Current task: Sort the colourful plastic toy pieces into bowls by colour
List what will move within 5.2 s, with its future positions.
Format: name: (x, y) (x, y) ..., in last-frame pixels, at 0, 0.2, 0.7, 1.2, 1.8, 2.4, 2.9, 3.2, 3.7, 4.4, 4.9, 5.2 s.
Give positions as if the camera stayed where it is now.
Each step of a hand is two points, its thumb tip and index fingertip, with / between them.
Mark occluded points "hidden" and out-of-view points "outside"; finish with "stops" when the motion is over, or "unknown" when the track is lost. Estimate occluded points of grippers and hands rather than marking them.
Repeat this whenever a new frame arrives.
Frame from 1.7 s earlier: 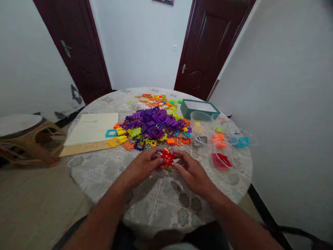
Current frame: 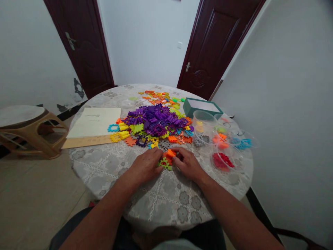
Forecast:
bright orange ridged piece: (170, 155) (170, 154) (208, 136) (223, 137) (223, 137) (223, 137) (223, 137) (223, 137) hidden hidden hidden hidden
solid orange gear tile: (169, 162) (170, 159) (170, 161) (170, 160) (182, 157) (237, 150) (240, 135) (231, 138) hidden hidden hidden hidden
lime green perforated tile: (165, 164) (165, 161) (166, 156) (166, 150) (174, 150) (174, 147) (179, 149) (179, 150) (178, 150) (209, 141) (231, 119) hidden
left hand: (160, 167)/(161, 162) (159, 164)/(163, 158) (160, 160)/(162, 160) (167, 157)/(162, 159) (170, 155)/(166, 156) (167, 151)/(163, 147) (171, 154)/(168, 155) (171, 156)/(167, 159) (173, 156)/(168, 160) (169, 155)/(167, 158) (153, 138)/(151, 138) (146, 144)/(147, 142)
right hand: (174, 158)/(170, 152) (173, 156)/(169, 151) (210, 143)/(208, 135) (224, 137)/(222, 133) (184, 161)/(183, 156) (241, 155)/(243, 146) (245, 137)/(245, 132) (240, 136)/(241, 132) (215, 155)/(211, 149) (215, 145)/(212, 142) (237, 119)/(236, 117) (213, 124)/(210, 122)

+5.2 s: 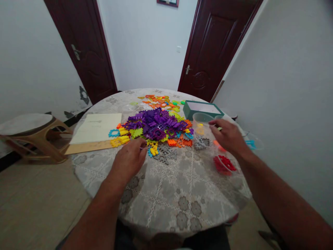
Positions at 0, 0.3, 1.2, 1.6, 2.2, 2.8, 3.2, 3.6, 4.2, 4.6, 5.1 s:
grey perforated gear tile: (164, 151) (164, 151) (164, 159) (167, 158) (159, 153) (157, 148) (158, 151) (163, 151) (164, 153) (145, 141) (151, 148)
grey perforated gear tile: (162, 158) (162, 158) (162, 158) (162, 158) (166, 169) (168, 169) (177, 154) (178, 149) (165, 152) (145, 143) (150, 150)
solid grey gear tile: hidden hidden hidden hidden (167, 156) (167, 156) hidden hidden hidden (161, 156) (171, 149)
left hand: (146, 148)/(146, 146) (150, 162)/(153, 154) (158, 164)/(160, 157) (162, 155)/(163, 154) (157, 152)/(155, 152) (157, 151)/(157, 142) (161, 147)/(160, 145) (168, 152)/(167, 150) (172, 161)/(169, 148) (148, 144)/(143, 134) (152, 149)/(150, 141)
right hand: (212, 127)/(209, 125) (171, 158)/(168, 151) (174, 157)/(171, 157) (173, 158)/(170, 153) (176, 176)/(166, 161) (174, 178)/(169, 170) (172, 162)/(173, 156) (173, 153)/(174, 150) (170, 157)/(169, 150) (168, 160)/(163, 151) (173, 155)/(173, 141)

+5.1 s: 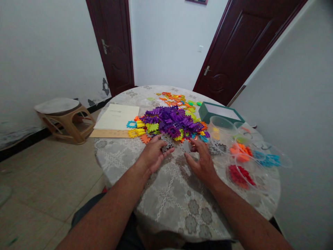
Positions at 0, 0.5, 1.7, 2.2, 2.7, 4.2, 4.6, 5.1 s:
grey perforated gear tile: (166, 144) (177, 149) (218, 147) (218, 147) hidden hidden hidden hidden
grey perforated gear tile: (168, 145) (179, 150) (221, 147) (221, 147) hidden hidden hidden hidden
solid grey gear tile: (186, 148) (182, 151) (226, 146) stops
yellow ridged piece: (167, 147) (167, 147) (167, 147) (167, 147) (172, 164) (176, 171) stops
yellow gear tile: hidden hidden (168, 141) (168, 141) (175, 149) (185, 156) stops
dark purple gear tile: hidden hidden hidden hidden (168, 142) (190, 148) (189, 144) hidden
left hand: (169, 144)/(166, 136) (183, 158)/(184, 144) (164, 144)/(166, 139) (157, 148)/(162, 144) (167, 157)/(171, 159) unknown
right hand: (188, 155)/(189, 140) (185, 158)/(186, 142) (237, 140)/(236, 133) (182, 153)/(175, 144) (180, 159)/(174, 156) (188, 154)/(190, 147) (188, 152)/(187, 139) (187, 162)/(183, 151)

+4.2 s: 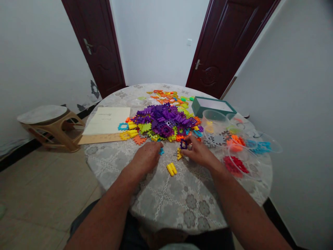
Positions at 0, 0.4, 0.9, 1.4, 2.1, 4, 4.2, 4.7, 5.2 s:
yellow gear tile: (180, 153) (180, 153) (181, 154) (182, 149) (179, 154) (209, 128) (209, 128) hidden hidden
grey gear tile: hidden hidden (150, 148) (144, 146) (171, 149) (152, 139) (153, 140) (167, 150) (207, 123)
right hand: (183, 151)/(184, 144) (182, 149)/(180, 136) (183, 159)/(177, 149) (182, 152)/(181, 151) (176, 151)/(174, 152) (210, 114)/(214, 112) (208, 114)/(209, 113) (173, 153)/(170, 153) (209, 120)/(208, 119)

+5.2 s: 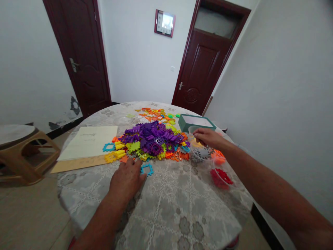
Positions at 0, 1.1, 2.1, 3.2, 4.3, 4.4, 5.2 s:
grey gear tile: (193, 139) (199, 151) hidden hidden hidden hidden hidden
light blue square frame tile: (147, 169) (147, 169) (164, 174) (240, 154) (248, 156) (248, 156) hidden
dark purple ring tile: hidden hidden (151, 176) (160, 163) (175, 168) (178, 170) (196, 133)
left hand: (142, 174)/(140, 166) (141, 176)/(147, 166) (149, 183)/(150, 175) (161, 165)/(157, 159) (175, 170)/(171, 163) (177, 172)/(174, 166) (162, 157)/(161, 161)
right hand: (195, 136)/(193, 136) (213, 122)/(209, 121) (163, 179)/(165, 170) (243, 158)/(243, 149) (231, 159)/(226, 155) (212, 170)/(206, 163) (200, 134)/(197, 129)

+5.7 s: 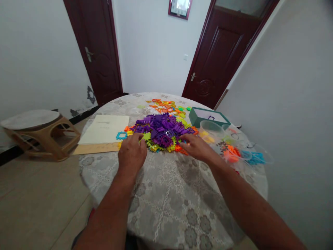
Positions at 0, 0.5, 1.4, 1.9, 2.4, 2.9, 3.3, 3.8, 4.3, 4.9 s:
dark purple perforated tile: hidden hidden (168, 191) (168, 191) (168, 191) (168, 191) (168, 191) (168, 191) (173, 187) (171, 162)
magenta-purple square tile: hidden hidden (163, 174) (169, 174) (169, 174) (169, 174) (169, 174) (166, 169) (181, 167) (185, 165)
lime green frame tile: hidden hidden (166, 155) (172, 158) (165, 169) (160, 171) (156, 172) (154, 167) (150, 164) hidden
lime green ring tile: hidden hidden (176, 167) (176, 161) (183, 160) (184, 161) (182, 166) hidden hidden hidden
bright orange ridged piece: hidden hidden (174, 164) (177, 165) (176, 158) stops
left hand: (143, 140)/(143, 137) (147, 150)/(145, 143) (161, 163)/(163, 150) (166, 164)/(169, 159) (158, 167)/(164, 163) unknown
right hand: (182, 143)/(178, 140) (177, 146)/(181, 140) (184, 157)/(181, 147) (177, 169)/(174, 160) (187, 157)/(183, 153) (187, 158)/(185, 157) (180, 170)/(174, 163) (174, 172)/(170, 170) (186, 160)/(187, 167) (185, 156)/(186, 165)

